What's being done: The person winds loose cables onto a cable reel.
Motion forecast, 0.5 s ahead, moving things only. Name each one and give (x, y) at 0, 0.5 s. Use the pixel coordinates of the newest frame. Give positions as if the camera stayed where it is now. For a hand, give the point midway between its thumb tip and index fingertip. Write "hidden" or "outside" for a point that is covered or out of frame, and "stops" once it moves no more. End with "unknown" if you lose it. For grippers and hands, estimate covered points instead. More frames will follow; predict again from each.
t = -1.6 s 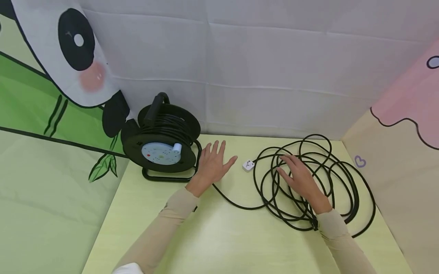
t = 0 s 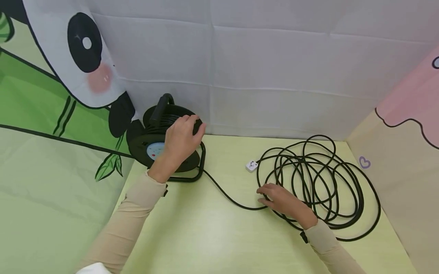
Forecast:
left hand: (197, 122) (178, 111)
right hand: (252, 197) (250, 207)

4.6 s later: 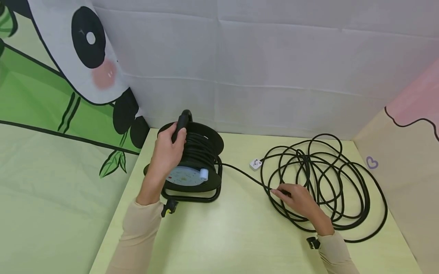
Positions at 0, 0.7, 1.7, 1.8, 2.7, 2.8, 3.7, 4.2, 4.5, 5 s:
left hand: (180, 130) (184, 134) (181, 145) (180, 148) (204, 179) (205, 180) (217, 181) (221, 185) (222, 187) (221, 189)
right hand: (267, 193) (267, 194) (269, 194) (270, 195) (271, 197) (271, 196) (283, 199) (294, 199) (300, 200) (301, 202)

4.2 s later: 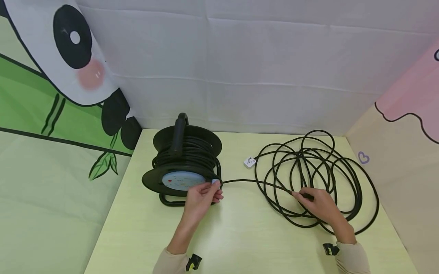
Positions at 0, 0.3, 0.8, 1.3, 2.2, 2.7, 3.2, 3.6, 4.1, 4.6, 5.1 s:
left hand: (214, 184) (216, 186) (215, 188) (215, 190) (206, 195) (196, 198) (185, 198) (178, 198) (169, 197) (157, 194) (148, 189)
right hand: (289, 196) (294, 197) (295, 199) (294, 197) (277, 193) (273, 192) (275, 190) (278, 188) (278, 187) (285, 186) (289, 181)

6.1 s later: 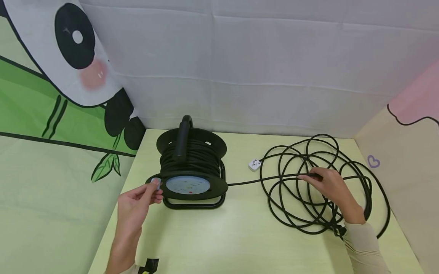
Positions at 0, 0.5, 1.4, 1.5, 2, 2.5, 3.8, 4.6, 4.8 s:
left hand: (155, 182) (163, 180) (183, 181) (185, 182) (203, 184) (222, 189) (191, 203) (173, 200) (168, 199)
right hand: (298, 180) (290, 179) (273, 177) (272, 177) (267, 179) (270, 179) (291, 177) (293, 181) (295, 181)

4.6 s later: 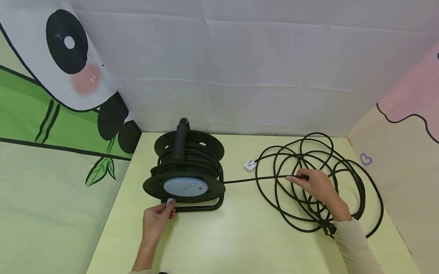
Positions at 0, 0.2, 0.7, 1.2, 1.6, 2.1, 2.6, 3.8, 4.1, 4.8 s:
left hand: (169, 202) (164, 201) (152, 196) (147, 193) (147, 191) (144, 187) (148, 184) (176, 184) (185, 187) (209, 190)
right hand: (287, 180) (290, 181) (285, 181) (289, 174) (295, 169) (294, 166) (286, 172) (266, 178) (261, 179) (258, 179)

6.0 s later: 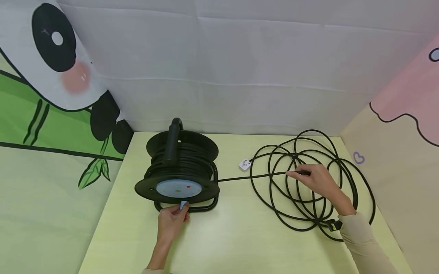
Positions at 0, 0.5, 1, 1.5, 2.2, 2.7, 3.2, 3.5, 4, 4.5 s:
left hand: (183, 206) (169, 205) (155, 202) (145, 197) (141, 189) (151, 184) (166, 184) (175, 186) (193, 188) (203, 192)
right hand: (286, 177) (294, 174) (300, 174) (294, 174) (288, 175) (282, 181) (271, 185) (264, 188) (254, 191) (256, 190)

